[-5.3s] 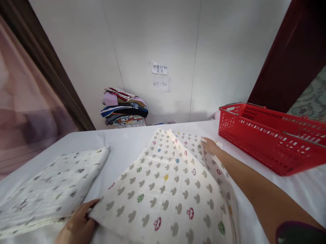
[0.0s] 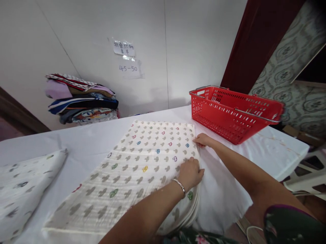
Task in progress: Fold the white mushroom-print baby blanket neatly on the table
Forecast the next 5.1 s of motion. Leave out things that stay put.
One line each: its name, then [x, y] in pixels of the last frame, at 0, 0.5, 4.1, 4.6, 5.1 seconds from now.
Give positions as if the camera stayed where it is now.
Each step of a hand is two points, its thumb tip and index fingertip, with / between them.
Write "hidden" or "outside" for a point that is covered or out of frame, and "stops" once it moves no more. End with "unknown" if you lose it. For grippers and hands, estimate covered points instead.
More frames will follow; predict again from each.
white mushroom-print baby blanket: [145, 166] [146, 167] [109, 73] [123, 172] [101, 105]
left hand: [204, 170]/[197, 166] [189, 186]/[186, 182] outside outside outside
right hand: [193, 141]/[196, 143] [195, 142]/[199, 145] [198, 52]/[193, 47] unknown

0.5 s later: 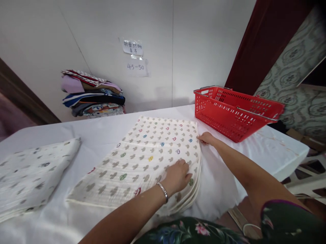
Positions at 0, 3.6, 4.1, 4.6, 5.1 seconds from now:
white mushroom-print baby blanket: [150, 157] [127, 69] [131, 158] [116, 98] [119, 117]
left hand: [190, 175]/[187, 172] outside [29, 229]/[49, 224] outside/[18, 54] [15, 142]/[36, 137]
right hand: [197, 138]/[200, 141] [204, 53]/[200, 49] unknown

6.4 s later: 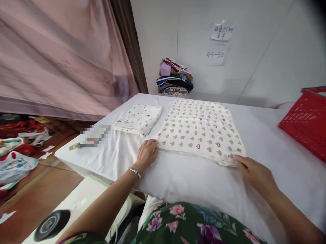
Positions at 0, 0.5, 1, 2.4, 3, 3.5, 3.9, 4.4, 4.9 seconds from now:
white mushroom-print baby blanket: [200, 127] [200, 129] [199, 127] [200, 129] [201, 128] [195, 126] [195, 125] stops
left hand: [156, 148]/[160, 144] [182, 153]/[183, 151] [185, 153]/[186, 151] [157, 148]/[159, 145] [149, 150]/[153, 149] [148, 148]/[150, 148] [178, 147]/[180, 146] [198, 154]/[198, 154] [246, 160]/[239, 156]
right hand: [237, 162]/[233, 158] [201, 155]/[198, 156] [204, 154]/[198, 154] [200, 159]/[195, 156] [199, 158]/[193, 155] unknown

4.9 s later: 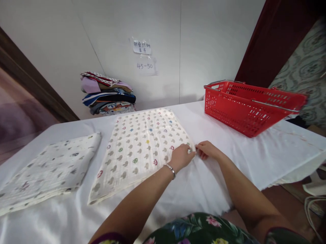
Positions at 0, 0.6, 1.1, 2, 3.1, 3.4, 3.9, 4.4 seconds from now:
left hand: [195, 153]/[191, 152] [195, 153]/[192, 153] [191, 150]/[192, 154] [182, 158]/[182, 155] [179, 163]/[180, 165] [180, 163]/[180, 166] [198, 161]/[194, 147] [197, 162]/[193, 147]
right hand: [195, 146]/[197, 151] [194, 147]/[194, 150] [194, 148]/[194, 150] [194, 148]/[195, 149] [193, 148]/[192, 142] [192, 149]/[192, 141] [195, 144]/[195, 138] [180, 126]/[180, 128]

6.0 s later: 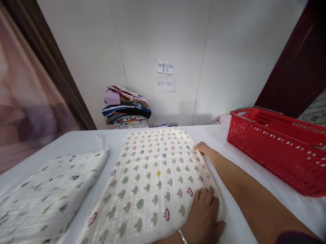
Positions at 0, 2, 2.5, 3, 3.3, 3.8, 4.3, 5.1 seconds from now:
white mushroom-print baby blanket: [155, 178] [155, 191] outside [157, 89] [167, 149] [163, 175] [162, 176] [164, 178]
right hand: [195, 151]/[196, 151] [213, 168]/[209, 163] unknown

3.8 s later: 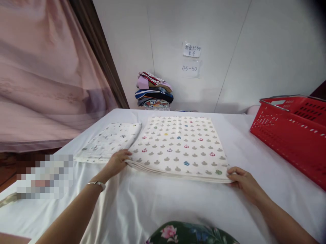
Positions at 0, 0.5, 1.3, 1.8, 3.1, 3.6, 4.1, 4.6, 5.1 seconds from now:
left hand: [127, 160]/[130, 161] [191, 174]/[194, 171] [231, 176]/[231, 178] [233, 182]/[233, 182] [225, 178]/[231, 177] [229, 179]/[233, 177] [231, 178]/[235, 179] [227, 179]/[235, 179] [222, 179]/[223, 180]
right hand: [229, 175]/[231, 173] [235, 169]/[229, 169] [235, 178]/[230, 167] [238, 180]/[230, 165] [236, 177]/[229, 165] [236, 177]/[229, 165] [238, 182]/[228, 165] [238, 178]/[229, 165] [238, 180]/[229, 175]

